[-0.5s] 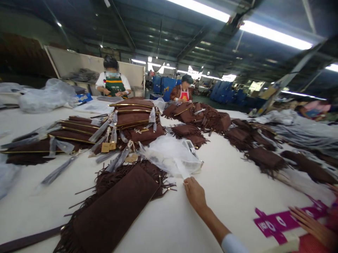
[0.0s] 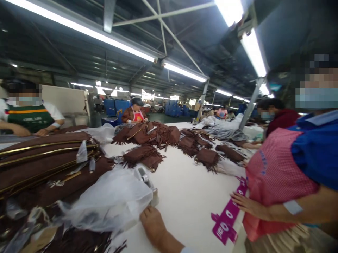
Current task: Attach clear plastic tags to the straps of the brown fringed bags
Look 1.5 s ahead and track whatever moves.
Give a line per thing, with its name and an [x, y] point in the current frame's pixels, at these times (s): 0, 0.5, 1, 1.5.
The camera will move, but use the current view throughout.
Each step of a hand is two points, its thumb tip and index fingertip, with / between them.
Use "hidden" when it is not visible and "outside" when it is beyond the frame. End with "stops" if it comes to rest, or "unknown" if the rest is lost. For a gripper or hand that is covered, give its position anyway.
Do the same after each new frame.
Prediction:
clear plastic tag strip: [136, 205] [137, 217] [148, 239] [156, 240]
right hand: [141, 220]/[141, 218] [143, 224]/[142, 224] [155, 241]/[151, 242] [164, 227]/[164, 238]

